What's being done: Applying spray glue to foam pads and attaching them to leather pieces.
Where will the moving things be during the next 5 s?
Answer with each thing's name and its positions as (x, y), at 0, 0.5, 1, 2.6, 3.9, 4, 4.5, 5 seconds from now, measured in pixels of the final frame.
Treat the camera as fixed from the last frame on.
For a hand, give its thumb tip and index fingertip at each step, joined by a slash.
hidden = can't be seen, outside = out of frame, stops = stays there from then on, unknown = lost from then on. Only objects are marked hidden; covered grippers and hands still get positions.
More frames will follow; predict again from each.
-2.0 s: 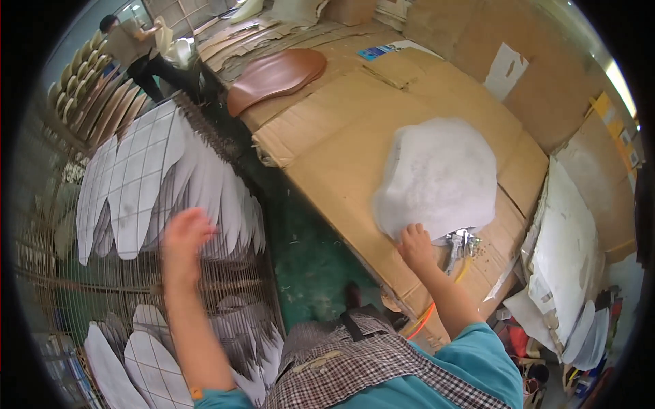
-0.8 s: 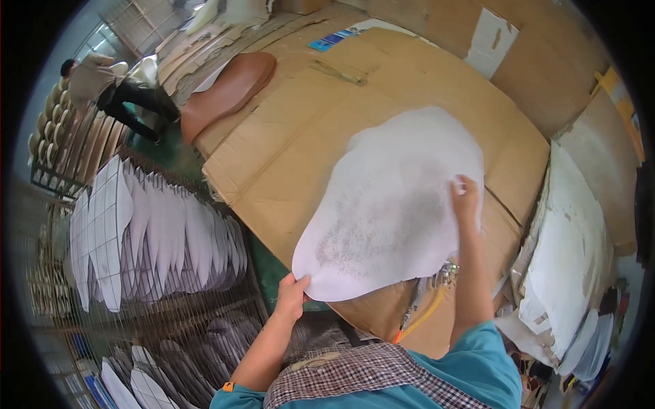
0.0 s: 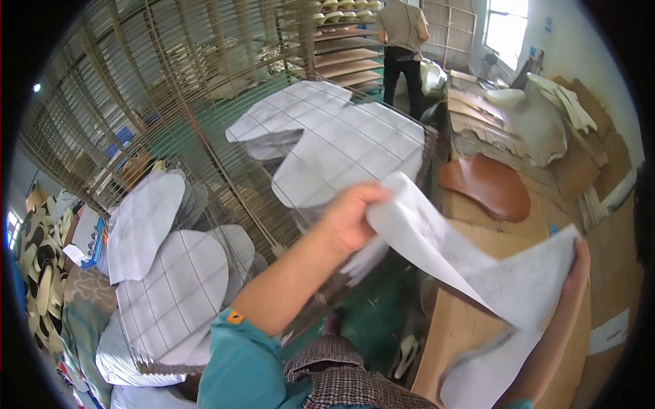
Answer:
white-backed brown leather piece: (491, 286) (314, 73) (408, 127) stops
left hand: (389, 191)/(402, 185) (233, 77)/(240, 76) (210, 145)/(207, 142) unknown
right hand: (577, 238)/(573, 236) (418, 44)/(416, 45) (399, 81)/(398, 86) (471, 404)/(481, 405) outside outside outside outside

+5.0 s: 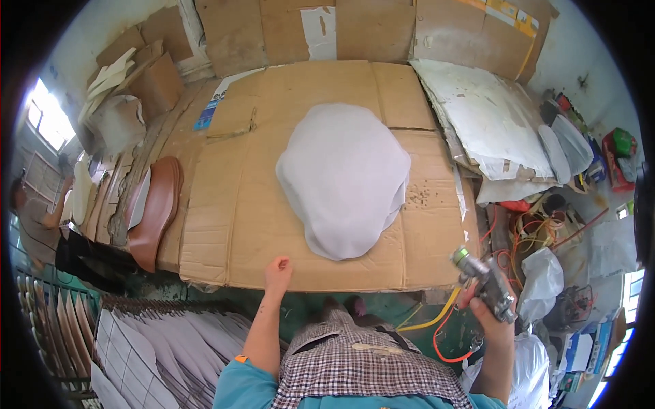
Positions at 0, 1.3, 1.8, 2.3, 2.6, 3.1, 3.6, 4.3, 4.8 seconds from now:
white-backed brown leather piece: (344, 179) (344, 179) (345, 177) (345, 177) (346, 175) (343, 168) (179, 259) (181, 264) (176, 285)
metal glue spray gun: (488, 283) (509, 261) (500, 286) (508, 257) (508, 275) (505, 265) (489, 296) (489, 325) (497, 332)
left hand: (289, 263)/(288, 260) (327, 241)/(312, 232) (319, 240)/(316, 243) (322, 235)/(317, 240) (323, 232)/(320, 235) (332, 216)/(325, 204) (114, 280)/(110, 229) (103, 299)/(94, 276) (109, 299)/(99, 272)
right hand: (473, 305)/(483, 268) (498, 279)/(501, 256) (494, 304)/(496, 270) (498, 279)/(499, 256) (502, 292)/(505, 265) (500, 285)/(494, 276) (482, 316)/(485, 281) (478, 342)/(486, 306) (485, 348)/(494, 313)

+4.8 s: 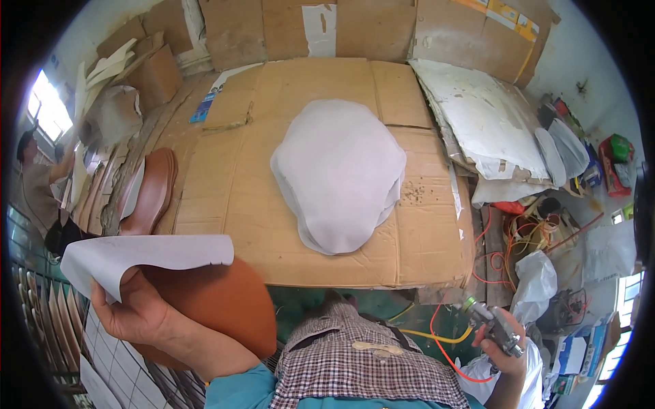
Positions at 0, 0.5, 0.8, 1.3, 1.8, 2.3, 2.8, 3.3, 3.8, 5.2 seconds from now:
white-backed brown leather piece: (164, 271) (160, 265) (166, 264) (171, 262) (170, 255) (170, 260) (177, 254) (187, 247) (191, 216) (85, 387)
metal glue spray gun: (495, 327) (485, 268) (500, 281) (493, 308) (486, 301) (503, 273) (508, 284) (510, 290) (460, 214) hidden
left hand: (95, 284)/(87, 256) (102, 294)/(96, 258) (105, 284)/(102, 255) (103, 282)/(101, 251) (107, 272)/(101, 255) (108, 284)/(103, 259) (111, 271)/(108, 249) (117, 264)/(118, 239) (107, 221)/(111, 190) outside
right hand: (483, 344)/(491, 309) (470, 288)/(479, 255) (486, 296)/(493, 271) (483, 323)/(491, 287) (475, 320)/(480, 282) (493, 287)/(497, 262) (501, 302)/(506, 276) (502, 305)/(508, 275) (451, 227)/(456, 207) (76, 289)/(70, 278)

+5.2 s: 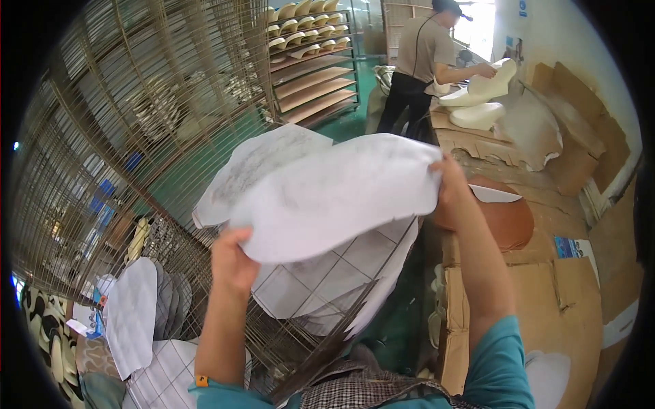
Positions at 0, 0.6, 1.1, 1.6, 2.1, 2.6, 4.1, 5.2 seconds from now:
white-backed brown leather piece: (338, 196) (364, 247) (445, 294) stops
white-backed brown leather piece: (548, 378) (548, 378) (535, 408) outside (513, 405) outside (207, 381) (207, 381)
left hand: (245, 228)/(253, 211) (279, 305)/(269, 284) (446, 333)/(450, 325) (468, 403)/(462, 399) (466, 407)/(473, 398) (360, 408)/(375, 378) (108, 360)/(104, 352) (51, 304)/(47, 297)
right hand: (431, 166)/(433, 150) (499, 301)/(502, 288) outside outside outside (577, 346)/(575, 334) (266, 400)/(270, 398) (325, 370)/(330, 368)

